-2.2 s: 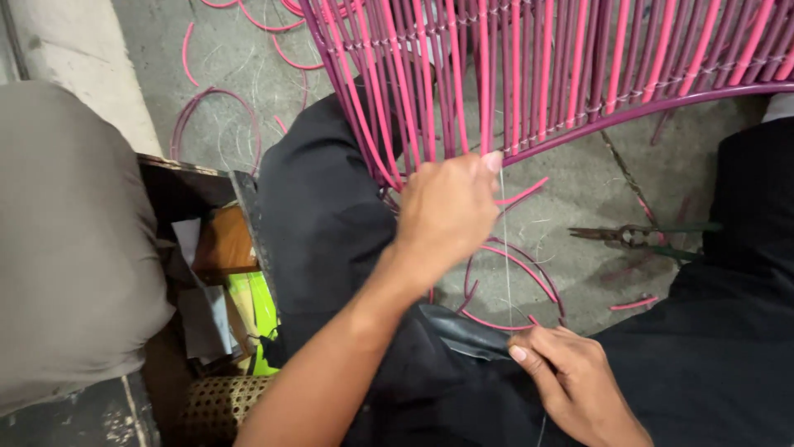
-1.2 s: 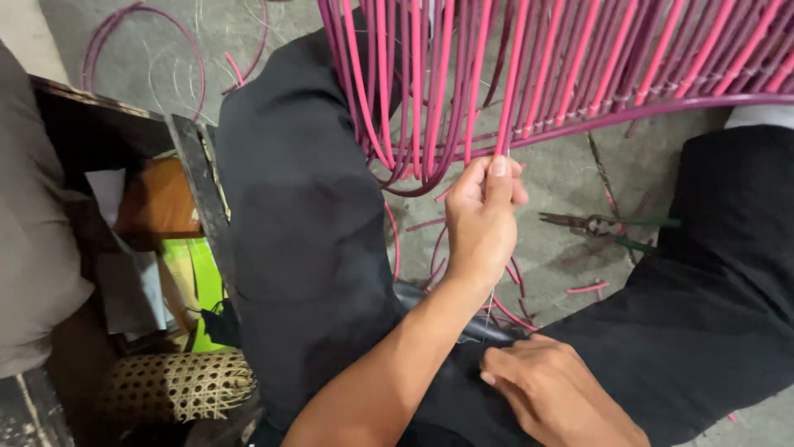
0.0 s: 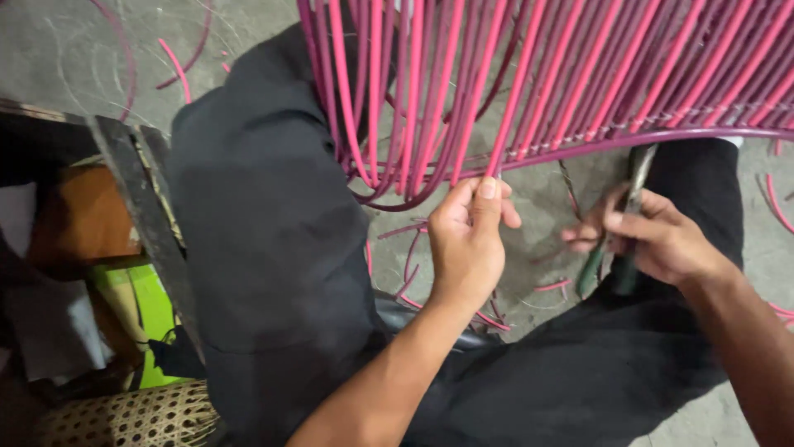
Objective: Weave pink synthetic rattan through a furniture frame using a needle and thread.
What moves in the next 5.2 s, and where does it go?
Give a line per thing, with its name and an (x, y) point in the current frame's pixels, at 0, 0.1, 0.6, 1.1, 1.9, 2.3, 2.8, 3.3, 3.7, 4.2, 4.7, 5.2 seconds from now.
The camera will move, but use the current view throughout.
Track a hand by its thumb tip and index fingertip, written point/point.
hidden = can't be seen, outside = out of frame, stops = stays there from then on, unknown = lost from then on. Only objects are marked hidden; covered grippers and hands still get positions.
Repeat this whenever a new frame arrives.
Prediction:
green-handled cutting pliers: (627, 217) (608, 252) (622, 282) (596, 186) (574, 195) (598, 198) (619, 251) (608, 266) stops
thin clear nylon thread: hidden hidden hidden hidden hidden hidden hidden (509, 180) (525, 187) (547, 185) (548, 180) (522, 124)
pink synthetic rattan strand: (504, 130) (506, 133) (510, 137) (516, 143) (517, 156) (529, 154) (558, 104) stops
left hand: (491, 182)/(509, 192) (493, 182)/(510, 192) (495, 183)/(512, 192) (503, 188)/(520, 200) (501, 198)/(520, 212) (509, 203)/(523, 213) (498, 221)/(507, 238) (506, 261)/(495, 272) (532, 158)/(536, 136) (538, 168)/(531, 140) (521, 201)/(527, 127) (523, 180)/(531, 140)
right hand: (602, 225)/(594, 220) (596, 232)/(583, 227) (657, 311)/(644, 287) (634, 217)/(628, 159) (589, 227)/(594, 180) (602, 232)/(641, 179) (623, 257)/(619, 223) (525, 197)/(495, 196) (540, 207)/(524, 207) (565, 219)/(548, 205) (572, 202)/(556, 181) (540, 129)/(518, 126)

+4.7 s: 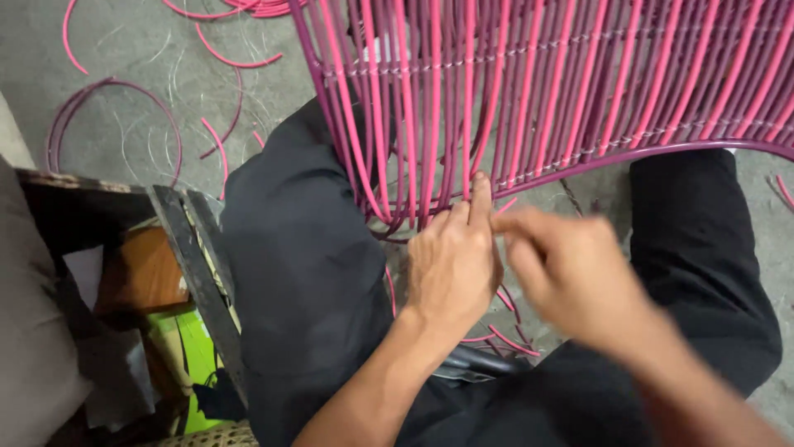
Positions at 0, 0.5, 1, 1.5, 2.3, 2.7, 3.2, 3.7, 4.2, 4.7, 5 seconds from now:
thin clear nylon thread: (495, 216) (475, 164) (473, 173) (476, 209) (465, 225) (460, 215) (493, 207) (489, 211) (493, 232) (522, 351) (504, 324)
left hand: (482, 233)/(476, 171) (478, 217)/(479, 183) (461, 225)/(476, 187) (473, 215)/(490, 180) (477, 221)/(487, 187) (478, 213)/(479, 219) (521, 193)/(473, 231) (519, 183)/(464, 230) (477, 206)/(481, 179) (508, 253)/(522, 271) (493, 263)/(506, 286)
right hand: (517, 233)/(503, 216) (489, 170)/(475, 167) (493, 178)/(466, 166) (496, 199)/(482, 212) (490, 229)/(478, 213) (477, 214)/(469, 209) (477, 198)/(484, 194) (469, 208)/(472, 197) (493, 256)/(494, 245) outside (563, 342)/(529, 377)

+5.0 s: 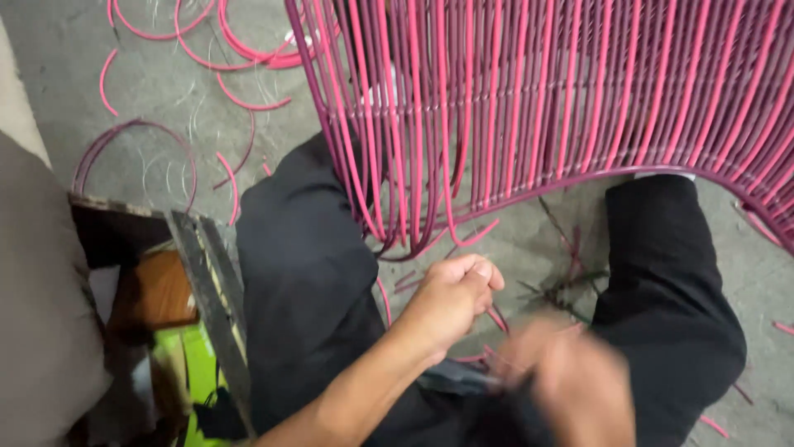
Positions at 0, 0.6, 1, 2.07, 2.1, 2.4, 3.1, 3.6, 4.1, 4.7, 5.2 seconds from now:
thin clear nylon thread: (495, 325) (486, 291) (491, 311) (531, 171) (528, 168) (495, 153) (510, 63) (481, 216) (473, 215) (480, 218) (478, 224)
left hand: (485, 266)/(496, 288) (469, 225)/(493, 222) (489, 241)/(495, 250) (492, 218)/(496, 206) (493, 217)/(496, 206) (485, 212)/(485, 199) (485, 208)/(489, 196) (481, 204)/(485, 194) (463, 217)/(478, 181) (463, 220)/(487, 193) (471, 216)/(482, 193)
right hand: (545, 339)/(514, 372) (519, 328)/(500, 331) (475, 362)/(472, 369) (608, 59)/(578, 101) (601, 48)/(572, 88) (526, 46)/(507, 80) (531, 260)/(531, 281) (489, 187)/(473, 184) (473, 186)/(459, 188) (467, 188)/(463, 193) (460, 234)/(453, 209)

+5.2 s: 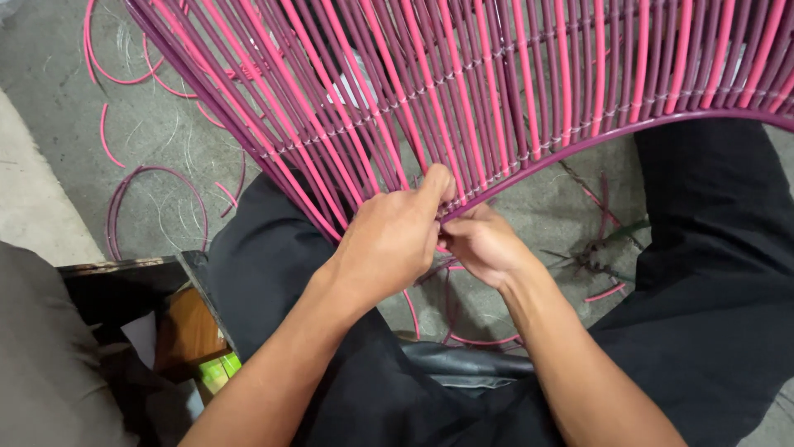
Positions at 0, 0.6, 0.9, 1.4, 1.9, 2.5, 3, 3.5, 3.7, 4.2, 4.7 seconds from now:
thin clear nylon thread: (444, 223) (444, 230) (435, 231) (244, 396) (361, 371) (258, 425) (271, 441) (299, 442) (311, 446) (391, 417) (313, 393)
pink synthetic rattan strand: (437, 143) (437, 143) (437, 143) (437, 143) (437, 143) (403, 158) (414, 133) (425, 155) (423, 154) (416, 135) (425, 152)
left hand: (435, 216)/(439, 190) (429, 229)/(439, 197) (431, 234)/(436, 198) (436, 239)/(449, 230) (445, 247)/(460, 254) (412, 237)/(399, 175) (428, 172)/(417, 175) (439, 191)/(424, 203) (438, 185)/(429, 200) (439, 181)/(429, 194) (430, 199)/(433, 203)
right hand: (444, 227)/(432, 200) (436, 235)/(436, 248) (437, 236)/(436, 246) (463, 404)/(460, 385) (477, 391)/(470, 398) outside/(466, 430) (453, 439)/(461, 428) outside/(464, 436) (456, 441)/(463, 436) (461, 434)/(480, 439) (480, 430)/(481, 419)

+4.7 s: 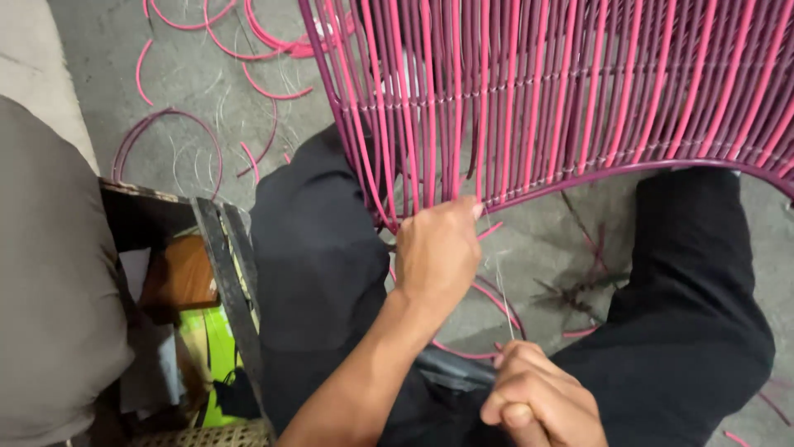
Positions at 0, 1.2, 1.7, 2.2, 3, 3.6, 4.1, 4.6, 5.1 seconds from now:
thin clear nylon thread: (505, 304) (444, 137) (510, 198) (465, 233) (477, 228) (478, 216) (482, 230) (492, 315) (476, 296)
left hand: (475, 204)/(474, 209) (456, 246)/(475, 187) (461, 248)/(475, 206) (468, 247)/(471, 210) (462, 240)/(469, 231) (469, 224)/(461, 226) (471, 238)/(467, 225) (486, 248)/(500, 247) (483, 240)/(496, 243)
right hand: (507, 411)/(496, 407) (407, 12)/(397, 63) (585, 192)/(544, 195) (468, 234)/(458, 239) (466, 231)/(464, 218) (477, 212)/(481, 229) (484, 235)/(481, 240) (498, 343)/(486, 346) (503, 334)/(489, 335)

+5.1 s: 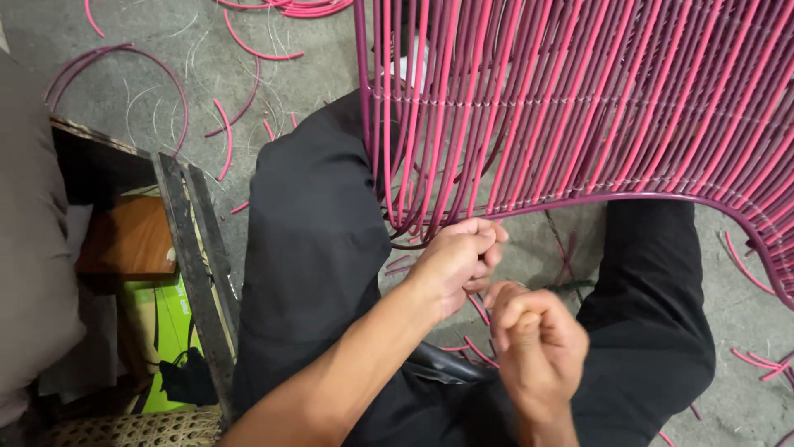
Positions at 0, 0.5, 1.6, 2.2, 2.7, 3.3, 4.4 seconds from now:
thin clear nylon thread: (488, 286) (491, 300) (549, 158) (516, 198) (500, 218) (475, 214) (485, 221)
left hand: (492, 235)/(503, 239) (498, 241)/(509, 251) (519, 203)/(519, 187) (510, 209)/(522, 188) (510, 205)/(519, 193) (490, 214)/(500, 189) (506, 227)/(515, 193)
right hand: (525, 321)/(506, 322) (517, 334)/(499, 340) (591, 77)/(576, 105) (585, 227)/(568, 255) (563, 165)/(514, 155) (519, 167)/(506, 168) (490, 218)/(481, 203)

